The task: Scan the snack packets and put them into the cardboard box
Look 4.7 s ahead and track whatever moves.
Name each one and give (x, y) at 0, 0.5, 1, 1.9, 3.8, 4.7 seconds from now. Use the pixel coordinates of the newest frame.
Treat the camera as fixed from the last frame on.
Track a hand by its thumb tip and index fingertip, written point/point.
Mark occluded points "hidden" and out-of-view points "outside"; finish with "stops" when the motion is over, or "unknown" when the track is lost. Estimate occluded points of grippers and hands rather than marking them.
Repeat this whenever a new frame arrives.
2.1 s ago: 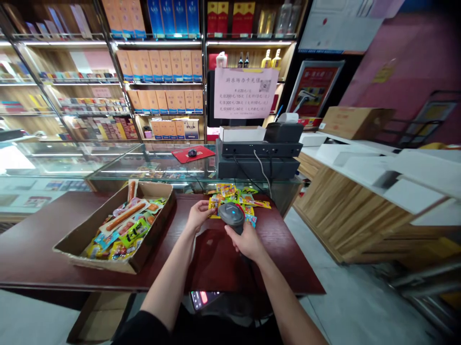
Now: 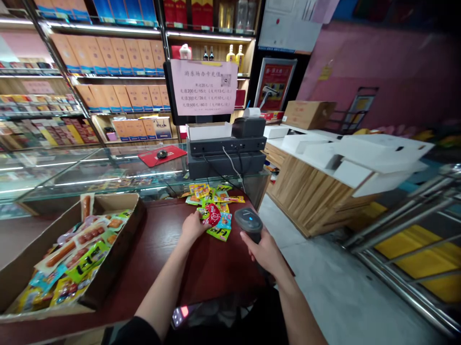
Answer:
gray handheld barcode scanner: (249, 223) (228, 227) (206, 228) (206, 226) (243, 229) (215, 229)
red snack pouch: (212, 215) (198, 213) (184, 213) (178, 209) (57, 262) (57, 262)
light blue snack packet: (225, 221) (225, 221) (225, 221) (225, 221) (209, 212) (196, 215)
left hand: (210, 226)/(203, 219) (192, 211)/(188, 209) (175, 211)/(172, 210) (162, 209)/(159, 209) (214, 217)/(206, 211) (199, 219)/(195, 212)
right hand: (241, 232)/(246, 234) (221, 237)/(223, 236) (202, 240)/(204, 236) (199, 238)/(203, 236) (238, 240)/(239, 234) (210, 242)/(213, 243)

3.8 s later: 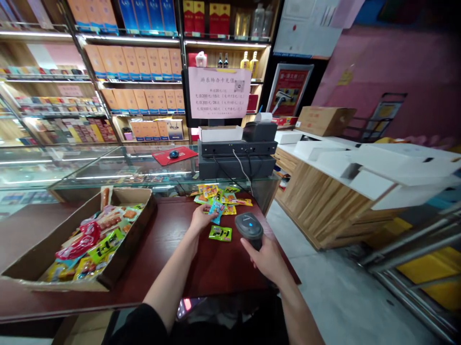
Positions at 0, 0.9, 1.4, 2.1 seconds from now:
gray handheld barcode scanner: (249, 229) (222, 227) (221, 228) (212, 219)
light blue snack packet: (216, 211) (203, 213) (202, 213) hidden
left hand: (221, 216)/(214, 210) (206, 217)/(203, 210) (207, 216)/(202, 210) (109, 203)/(105, 200)
right hand: (244, 238)/(245, 234) (216, 238)/(219, 240) (215, 239)/(218, 240) (204, 231)/(213, 238)

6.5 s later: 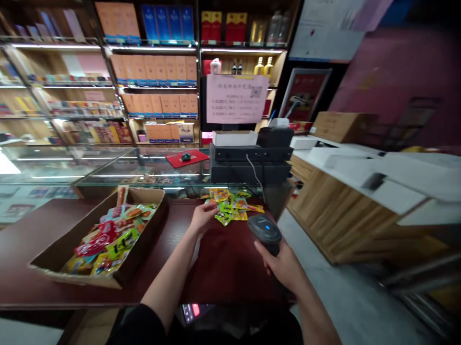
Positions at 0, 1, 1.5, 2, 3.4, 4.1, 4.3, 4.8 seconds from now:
gray handheld barcode scanner: (265, 232) (257, 237) (248, 242) (250, 242) (232, 230) (274, 241) (270, 240) (260, 240)
long orange snack packet: (255, 208) (255, 208) (255, 208) (255, 208) (255, 208) (255, 208) (259, 208) (239, 223)
yellow snack packet: (240, 216) (240, 216) (240, 216) (240, 216) (240, 216) (240, 216) (234, 219) (217, 229)
left hand: (221, 209)/(218, 205) (219, 219)/(212, 210) (221, 210)/(217, 210) (223, 212)/(220, 211) (177, 200)/(173, 200) (243, 208)/(244, 205) (251, 216)/(253, 204) (230, 228)/(236, 220)
right hand: (255, 242)/(260, 246) (251, 249)/(254, 252) (242, 255)/(243, 254) (245, 254)/(245, 253) (226, 242)/(231, 244) (267, 251)/(268, 249) unknown

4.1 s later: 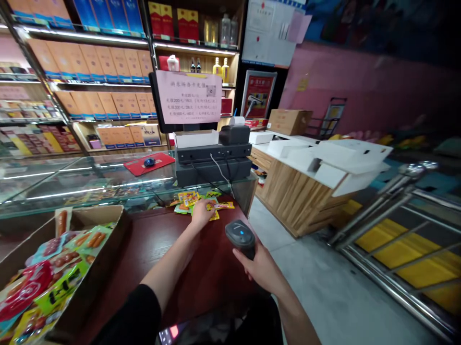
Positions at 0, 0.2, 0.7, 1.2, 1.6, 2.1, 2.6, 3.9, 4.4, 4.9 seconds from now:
gray handheld barcode scanner: (241, 237) (237, 237) (229, 239) (202, 240) (205, 242) (203, 238) hidden (202, 235) (222, 237) (222, 241)
long orange snack packet: (225, 205) (228, 205) (211, 224) (181, 247) (179, 250) (183, 238) (188, 239) (79, 242) stops
yellow snack packet: (214, 215) (208, 220) (189, 236) (166, 255) (165, 257) (148, 261) stops
left hand: (213, 208)/(214, 205) (222, 214)/(223, 202) (202, 232)/(207, 222) (173, 237)/(161, 233) (172, 237)/(159, 235) (185, 239)/(178, 230) (192, 242)/(185, 230) (162, 225)/(157, 217) (189, 232)/(186, 220) (183, 236)/(186, 229)

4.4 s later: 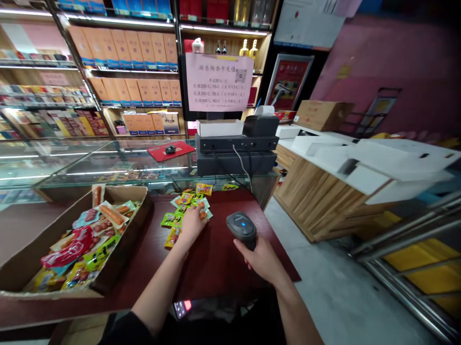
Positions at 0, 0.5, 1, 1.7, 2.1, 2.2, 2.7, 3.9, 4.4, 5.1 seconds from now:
gray handheld barcode scanner: (242, 228) (242, 232) (233, 230) (231, 230) (229, 229) (224, 225) (200, 218) (242, 232) (238, 235) (231, 240)
green snack packet with black lettering: hidden (202, 206) (212, 212) (215, 211) (204, 206) (179, 201) hidden hidden hidden hidden
left hand: (207, 219)/(204, 208) (201, 223)/(204, 217) (216, 214)/(209, 212) (221, 218)/(216, 208) (206, 210)/(199, 207) (181, 203)/(174, 203) (111, 204)/(103, 203) (212, 225)/(200, 207) (207, 226)/(204, 217) (210, 215)/(205, 213)
right hand: (236, 240)/(239, 244) (236, 243)/(238, 246) (227, 243)/(229, 243) (225, 243)/(227, 245) (222, 242)/(227, 245) (217, 238)/(224, 243) (193, 233)/(201, 235) (235, 244)/(241, 251) (232, 247)/(234, 249) (226, 253)/(227, 252)

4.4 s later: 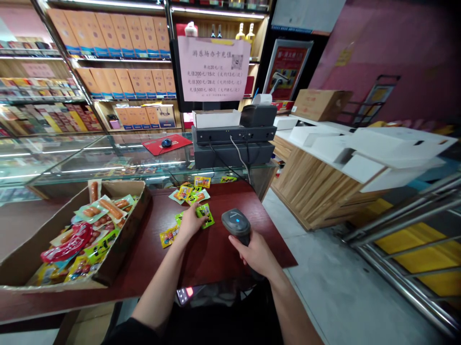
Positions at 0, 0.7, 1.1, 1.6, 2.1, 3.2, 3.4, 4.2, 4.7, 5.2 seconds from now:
gray handheld barcode scanner: (236, 224) (229, 230) (230, 230) (226, 224) (207, 212) (244, 224) (241, 226) (230, 231) stops
green snack packet with black lettering: (202, 211) (207, 206) (207, 206) (193, 202) hidden hidden hidden hidden hidden hidden
green snack packet with pale back: (199, 196) (199, 196) (199, 196) (199, 196) (199, 196) (205, 199) (205, 200) (207, 212) (207, 214) (203, 210)
left hand: (206, 218)/(202, 209) (208, 207)/(204, 205) (208, 206)/(203, 205) (193, 202)/(190, 201) (84, 197)/(81, 195) (205, 202)/(206, 200) (206, 203)/(208, 201) (210, 212)/(205, 212) (210, 212)/(206, 212) (204, 209)/(200, 209)
right hand: (231, 236)/(233, 238) (225, 242)/(226, 241) (225, 241)/(226, 241) (221, 237)/(225, 238) (201, 225)/(209, 227) (238, 236)/(242, 240) (236, 238)/(240, 242) (225, 243)/(227, 242) stops

